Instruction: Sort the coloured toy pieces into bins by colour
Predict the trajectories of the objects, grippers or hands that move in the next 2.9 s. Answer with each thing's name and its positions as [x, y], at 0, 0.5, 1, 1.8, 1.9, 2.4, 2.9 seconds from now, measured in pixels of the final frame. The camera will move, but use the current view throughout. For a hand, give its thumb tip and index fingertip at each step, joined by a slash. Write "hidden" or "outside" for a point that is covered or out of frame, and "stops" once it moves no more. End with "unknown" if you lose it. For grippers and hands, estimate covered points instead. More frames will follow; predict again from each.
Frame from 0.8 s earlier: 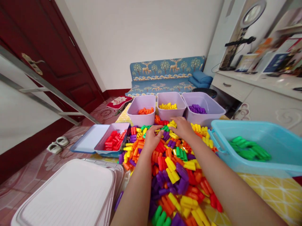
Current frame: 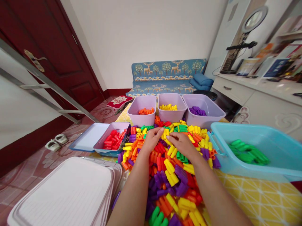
yellow toy piece: [166, 135] [170, 134] [179, 132] hidden hidden hidden hidden
orange toy piece: hidden hidden hidden [183, 135] [182, 134] [172, 133] [168, 142]
left hand: [164, 128]/[167, 132] [168, 133]/[168, 134] [164, 129]/[166, 130] [167, 132]/[168, 131] [167, 133]/[168, 131] [169, 136]/[168, 128] [164, 130]/[165, 128]
right hand: [167, 137]/[169, 142] [172, 132]/[171, 130] [180, 134]/[179, 129] [187, 139]/[181, 132] [185, 138]/[180, 132] [174, 133]/[172, 130] [171, 138]/[167, 136]

